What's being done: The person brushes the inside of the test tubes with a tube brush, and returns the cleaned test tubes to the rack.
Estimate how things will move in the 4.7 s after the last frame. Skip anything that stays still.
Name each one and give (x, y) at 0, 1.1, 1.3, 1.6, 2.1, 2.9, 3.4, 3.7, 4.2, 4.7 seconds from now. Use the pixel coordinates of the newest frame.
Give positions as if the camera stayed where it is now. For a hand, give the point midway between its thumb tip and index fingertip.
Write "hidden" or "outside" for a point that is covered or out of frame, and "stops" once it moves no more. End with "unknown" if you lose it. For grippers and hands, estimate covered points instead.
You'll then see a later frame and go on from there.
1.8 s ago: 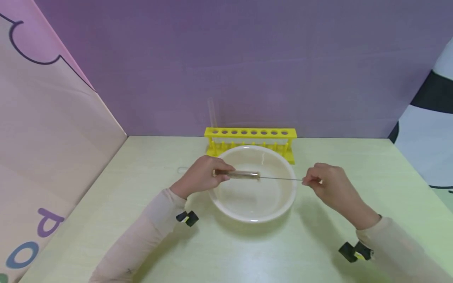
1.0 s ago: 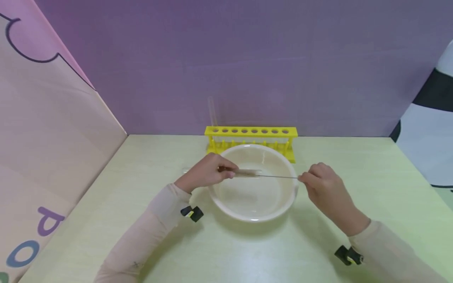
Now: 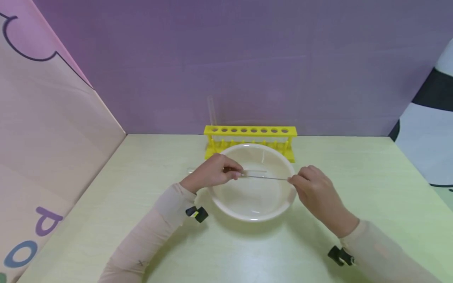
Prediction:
clear glass test tube: (227, 172) (233, 173) (234, 173) (236, 174) (238, 175) (237, 175) (236, 171) stops
left hand: (243, 175) (250, 177) stops
right hand: (293, 183) (285, 183) (284, 183) (284, 184) (284, 183) (283, 185) (285, 181) (286, 179) (289, 180) (291, 177)

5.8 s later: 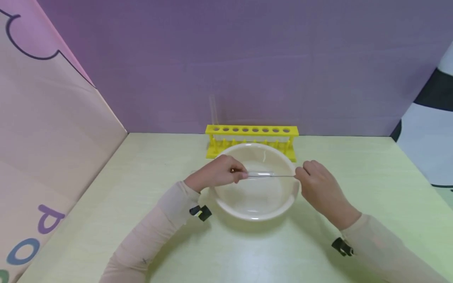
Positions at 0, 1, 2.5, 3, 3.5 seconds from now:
wire tube brush with tan bristles: (249, 175) (252, 176) (256, 175) (258, 175) (260, 175)
clear glass test tube: (231, 173) (229, 173) (225, 169) (222, 168) (221, 168)
left hand: (247, 178) (245, 179) (237, 172) (235, 172) (234, 172)
right hand: (303, 179) (305, 179) (311, 186) (314, 186) (317, 185)

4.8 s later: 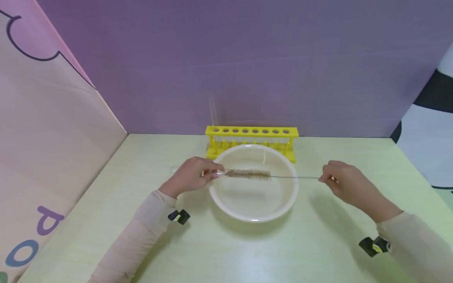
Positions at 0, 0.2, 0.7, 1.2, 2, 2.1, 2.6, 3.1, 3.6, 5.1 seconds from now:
wire tube brush with tan bristles: (268, 175) (268, 175) (272, 174) (275, 174) (276, 173) (276, 172) (279, 171) (281, 170) (281, 168) (274, 172)
clear glass test tube: (210, 171) (209, 172) (208, 173) (206, 174) (203, 173) (203, 173) (200, 172) (199, 172) (201, 170) (203, 169)
left hand: (223, 173) (222, 174) (220, 174) (219, 174) (215, 175) (215, 176) (211, 174) (209, 173) (210, 172) (214, 171)
right hand: (323, 183) (325, 183) (331, 180) (336, 178) (338, 177) (338, 177) (341, 177) (344, 176) (344, 176) (331, 180)

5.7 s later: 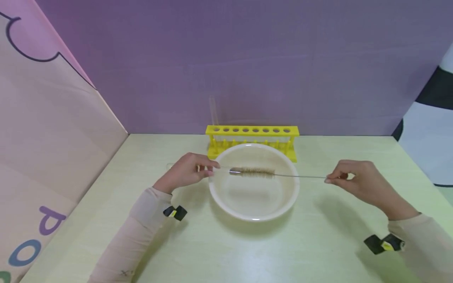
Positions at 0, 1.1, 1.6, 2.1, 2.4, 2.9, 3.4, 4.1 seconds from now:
wire tube brush with tan bristles: (272, 174) (268, 175) (268, 176) (263, 176) (261, 176) (256, 177) (252, 177) (248, 178)
clear glass test tube: (206, 168) (210, 169) (213, 169) (214, 171) (214, 171) (214, 172) (214, 173) (218, 174)
left hand: (218, 171) (222, 171) (225, 171) (228, 173) (228, 173) (229, 174) (228, 176) (231, 179)
right hand: (329, 183) (326, 182) (324, 181) (318, 184) (316, 183) (311, 186) (306, 188) (303, 188)

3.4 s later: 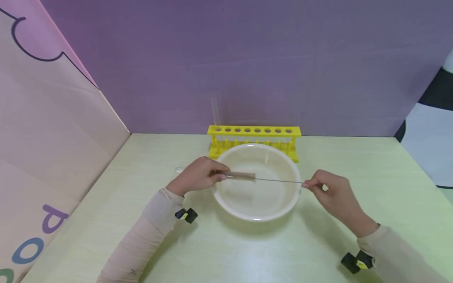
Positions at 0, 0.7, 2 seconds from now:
clear glass test tube: (215, 173) (219, 174) (227, 174)
left hand: (229, 176) (233, 179) (242, 180)
right hand: (307, 188) (304, 189) (298, 190)

